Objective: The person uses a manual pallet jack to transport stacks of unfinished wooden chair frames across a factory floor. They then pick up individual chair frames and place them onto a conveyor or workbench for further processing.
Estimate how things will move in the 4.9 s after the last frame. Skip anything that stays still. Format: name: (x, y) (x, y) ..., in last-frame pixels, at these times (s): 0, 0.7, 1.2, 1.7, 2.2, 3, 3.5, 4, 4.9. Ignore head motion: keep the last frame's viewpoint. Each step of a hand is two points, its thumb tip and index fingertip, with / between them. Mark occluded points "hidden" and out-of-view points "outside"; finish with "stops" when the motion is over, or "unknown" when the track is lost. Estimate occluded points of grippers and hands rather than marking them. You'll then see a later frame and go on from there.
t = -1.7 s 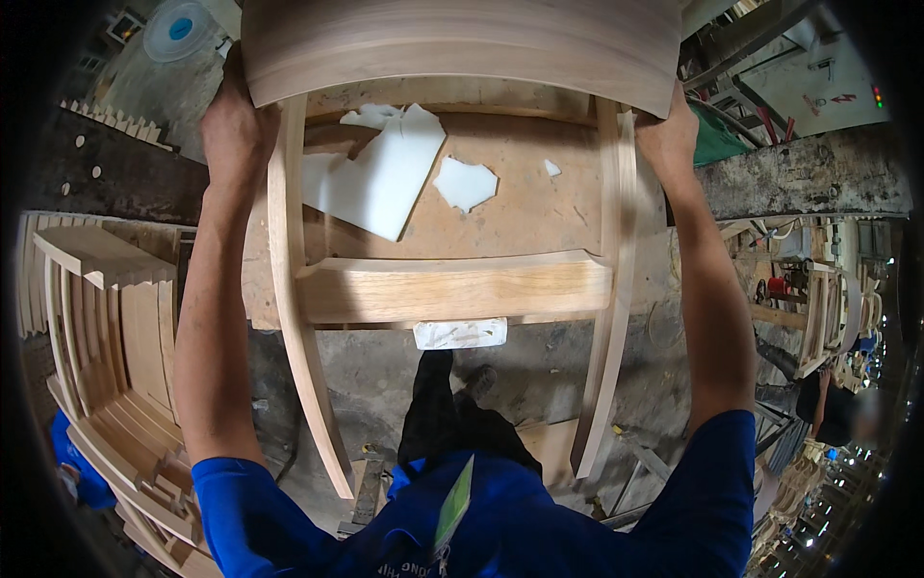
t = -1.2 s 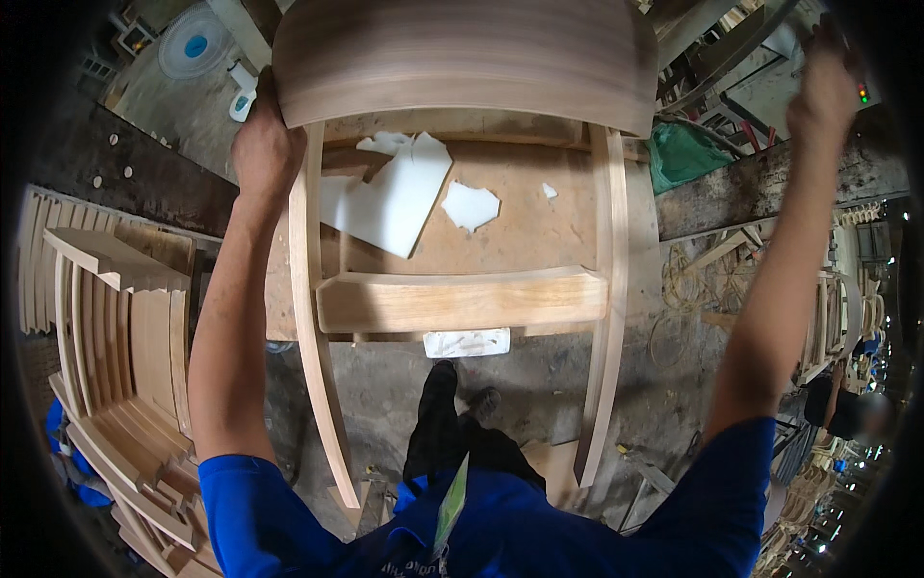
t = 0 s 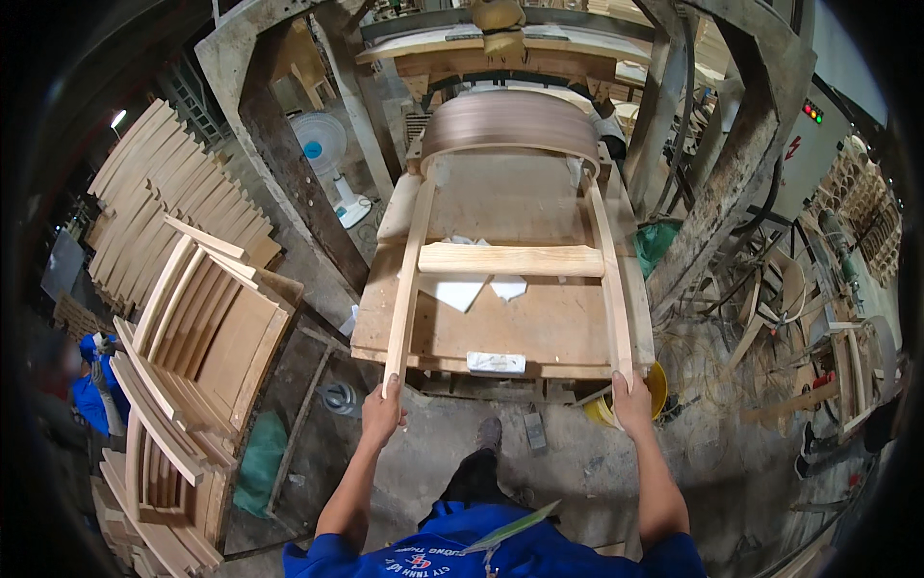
wooden chair frame with curved backrest: (511, 254) (509, 208) (504, 209) (505, 210) stops
left hand: (393, 379)/(398, 392) (403, 306)/(409, 324) (401, 310)/(406, 326) (402, 308)/(407, 326) (401, 307)/(407, 327) (402, 308)/(407, 328) (403, 312)/(406, 328) (399, 307)/(404, 326) (398, 301)/(409, 322)
right hand: (617, 378)/(622, 379) (609, 324)/(618, 325) (609, 325)/(620, 323) (610, 327)/(620, 328) (611, 325)/(621, 324) (610, 323)/(621, 324) (602, 326)/(621, 325) (600, 330)/(618, 326) (598, 333)/(598, 348)

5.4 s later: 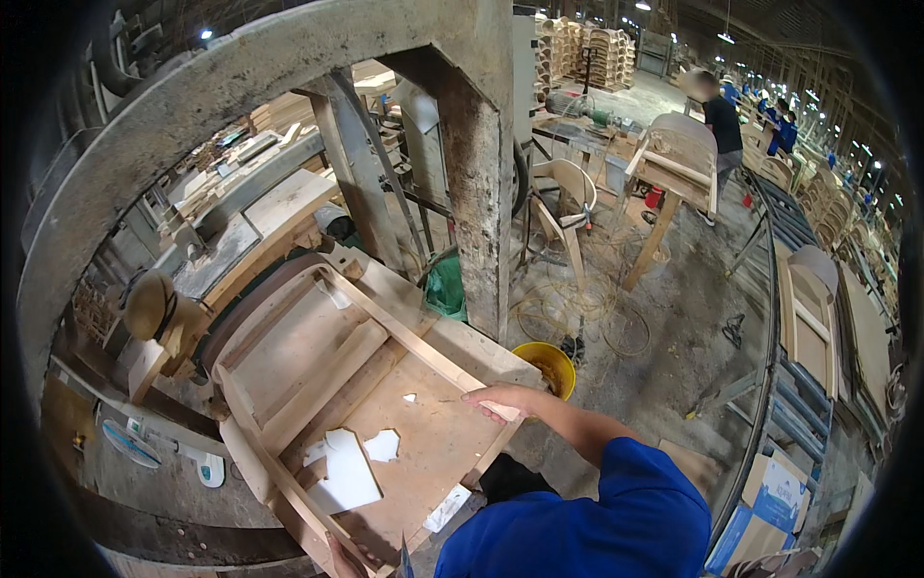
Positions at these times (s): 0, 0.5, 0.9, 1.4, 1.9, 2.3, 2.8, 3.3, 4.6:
wooden chair frame with curved backrest: (321, 383) (332, 397) (340, 408) (376, 419) (422, 440) (432, 449) (536, 461) (670, 258) (685, 173)
left hand: (330, 530)/(348, 533) (333, 543)/(351, 543) (326, 537)/(348, 537) (340, 511)/(346, 518) (357, 520)/(353, 525) (404, 509)/(384, 493) (456, 544)/(463, 527) (735, 297)/(724, 280) (630, 191)/(621, 190)
right hand: (463, 399)/(476, 409) (474, 416)/(487, 426) (483, 436)/(496, 447) (529, 478)/(536, 484) (545, 477)/(548, 466) (537, 473)/(540, 461) (632, 468)/(630, 454) (715, 404)/(713, 402) (711, 239)/(713, 242)

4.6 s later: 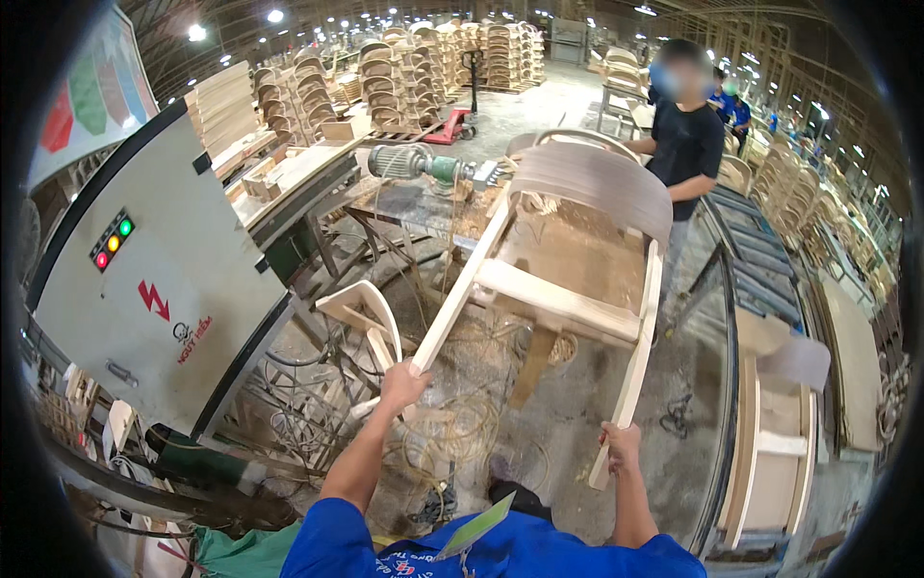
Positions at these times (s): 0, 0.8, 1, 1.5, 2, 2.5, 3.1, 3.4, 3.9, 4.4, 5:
wooden chair frame with curved backrest: (560, 293) (562, 257) (557, 256) stops
left hand: (432, 373)/(423, 365) (465, 311)/(454, 307) (463, 307)/(445, 296) (449, 548)/(430, 548) outside outside unknown
right hand: (605, 422)/(610, 422) (610, 344)/(617, 346) (613, 333)/(632, 330) (559, 451)/(561, 465) (446, 540)/(451, 539) outside unknown

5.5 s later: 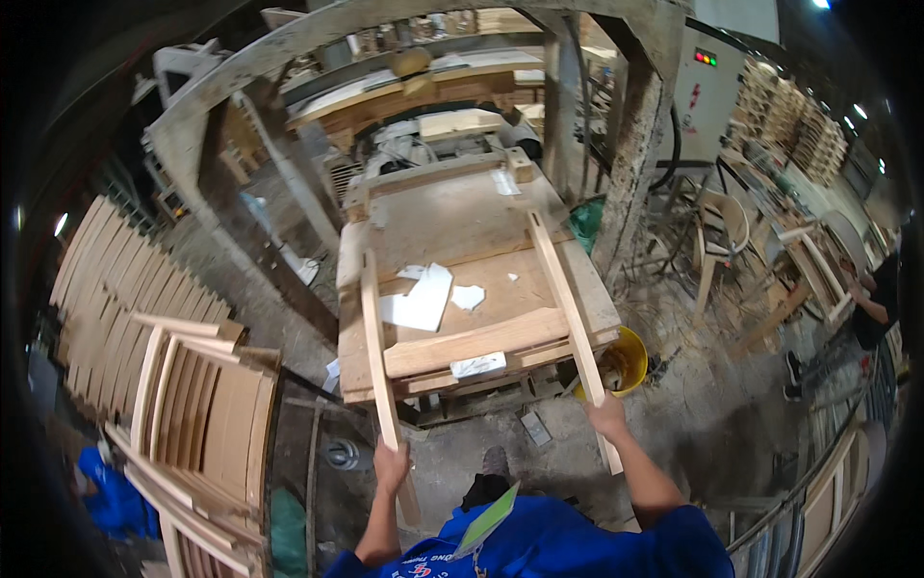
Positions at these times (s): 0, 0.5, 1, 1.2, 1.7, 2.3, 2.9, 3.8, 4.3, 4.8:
H-shaped wooden chair leg frame: (474, 344) (465, 335) (635, 451) stops
curved brown plywood backrest: outside outside outside outside outside hidden hidden (653, 351) (489, 237) (438, 196)
left hand: (405, 435)/(396, 429) (420, 402)/(407, 375) (654, 465)/(661, 454) (653, 519)/(661, 510) (619, 526)/(626, 520) (639, 559)/(647, 557) unknown
right hand: (583, 401)/(595, 394) (589, 496)/(616, 484) outside outside outside unknown

